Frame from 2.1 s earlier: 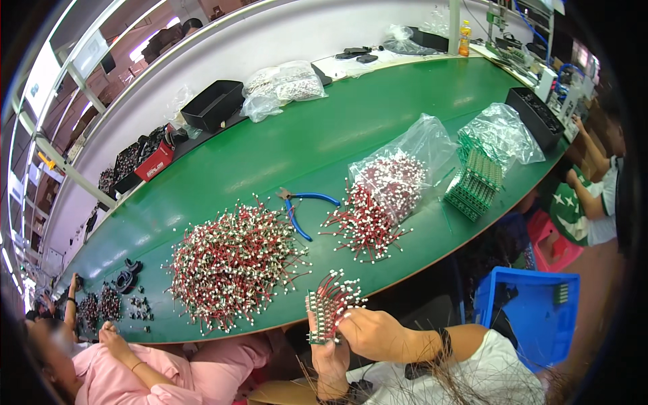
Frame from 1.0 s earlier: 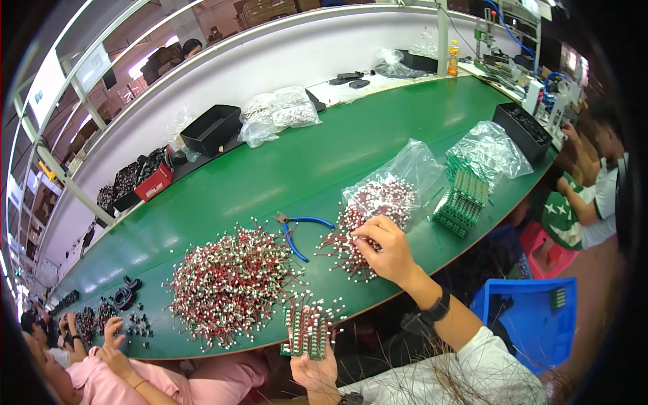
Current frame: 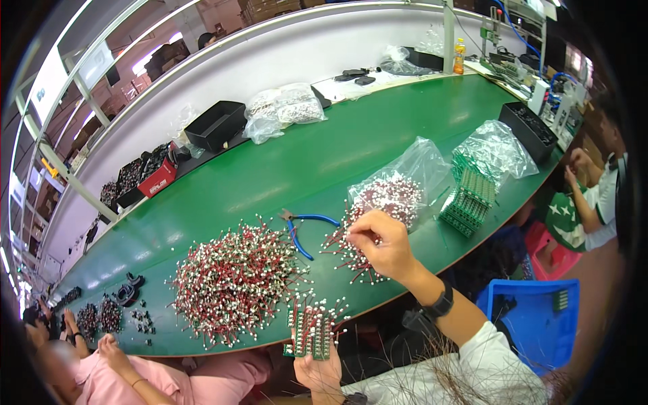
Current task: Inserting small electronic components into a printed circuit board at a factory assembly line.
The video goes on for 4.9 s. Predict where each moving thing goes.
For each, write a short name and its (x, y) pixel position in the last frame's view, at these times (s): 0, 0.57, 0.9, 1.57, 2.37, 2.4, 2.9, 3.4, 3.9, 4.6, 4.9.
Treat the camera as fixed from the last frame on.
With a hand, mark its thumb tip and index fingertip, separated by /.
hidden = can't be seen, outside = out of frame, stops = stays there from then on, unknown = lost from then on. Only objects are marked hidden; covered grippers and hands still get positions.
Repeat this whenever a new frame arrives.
red wire with white connectors: (348, 236) (337, 338) (338, 335) (337, 334) hidden hidden hidden hidden hidden hidden hidden
red wire with white connectors: hidden hidden hidden hidden (355, 264) (355, 262) (330, 344) (326, 341) (330, 342) hidden hidden
left hand: (305, 355)/(297, 317) (303, 355)/(303, 322) (312, 355)/(304, 319) (323, 355)/(300, 316) (298, 359)/(284, 323) (298, 359)/(285, 323) (309, 358)/(285, 323) (312, 361)/(293, 324) (322, 358)/(299, 319) (319, 355)/(298, 317) (300, 358)/(280, 324)
right hand: (352, 237)/(355, 231) (341, 351)/(342, 346) (341, 347)/(343, 342) (346, 344)/(344, 340) (361, 265)/(361, 262) (360, 263)/(359, 260) (339, 359)/(338, 354) (333, 355)/(334, 348) (340, 355)/(341, 351) (343, 347)/(343, 341) (360, 281)/(354, 276)

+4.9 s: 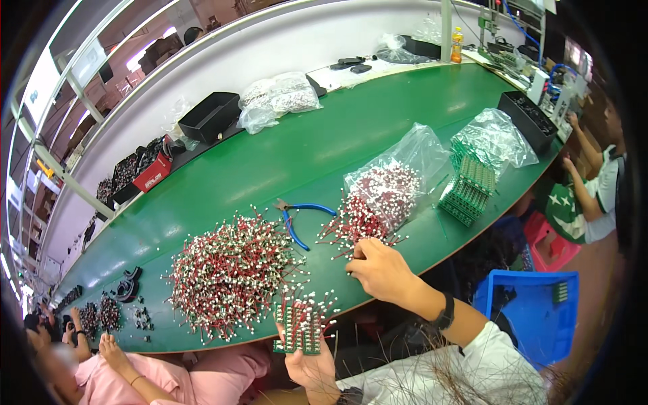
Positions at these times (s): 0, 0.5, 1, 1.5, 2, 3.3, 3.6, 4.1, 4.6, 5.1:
green circuit board panel with red wires: (300, 329) (300, 325) (298, 321) (310, 324) (315, 324) (304, 329) (303, 327) (307, 330) (313, 327) (317, 322)
red wire with white connectors: (348, 271) (317, 241) (332, 323) (334, 329) (332, 333) hidden hidden hidden hidden hidden
red wire with white connectors: hidden hidden hidden hidden hidden (327, 250) (338, 328) (328, 336) (327, 337) (334, 332)
left hand: (298, 352)/(277, 317) (295, 348)/(278, 313) (295, 345)/(277, 310) (311, 350)/(287, 310) (323, 350)/(293, 310) (298, 353)/(280, 317) (299, 351)/(278, 318) (316, 351)/(279, 317) (321, 348)/(288, 312) (329, 344)/(296, 311)
right hand: (358, 272)/(352, 267) (322, 241)/(323, 237) (341, 323)/(341, 319) (338, 340)/(338, 332) (344, 348)/(340, 340) (336, 246)/(334, 241) (345, 321)/(344, 318) (338, 352)/(334, 344) (344, 350)/(344, 346) (346, 345)/(348, 341)

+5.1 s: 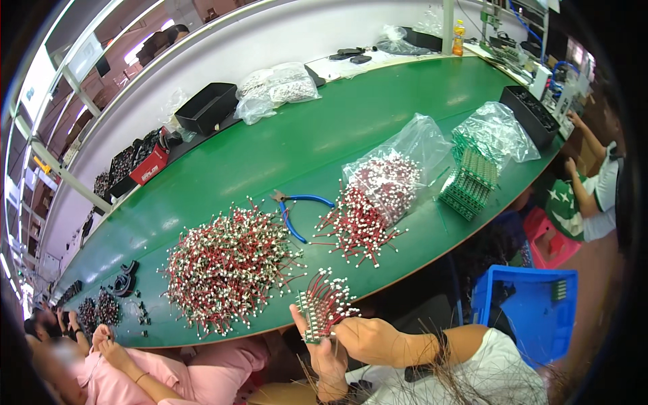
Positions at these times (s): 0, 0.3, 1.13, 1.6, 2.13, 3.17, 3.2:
green circuit board panel with red wires: (315, 316) (310, 316) (294, 319) (307, 320) (310, 320) (339, 337) (350, 333)
left hand: (326, 339)/(293, 305) (319, 340)/(284, 304) (293, 340)/(267, 311) (313, 341)/(278, 308) (320, 341)/(285, 308) (313, 339)/(337, 309) (323, 337)/(351, 309)
right hand: (344, 340)/(346, 336) (339, 336)/(339, 330) (347, 343)/(344, 335) (343, 344)/(341, 338) (345, 345)/(343, 339) (391, 325)/(383, 316) (394, 323)/(384, 314)

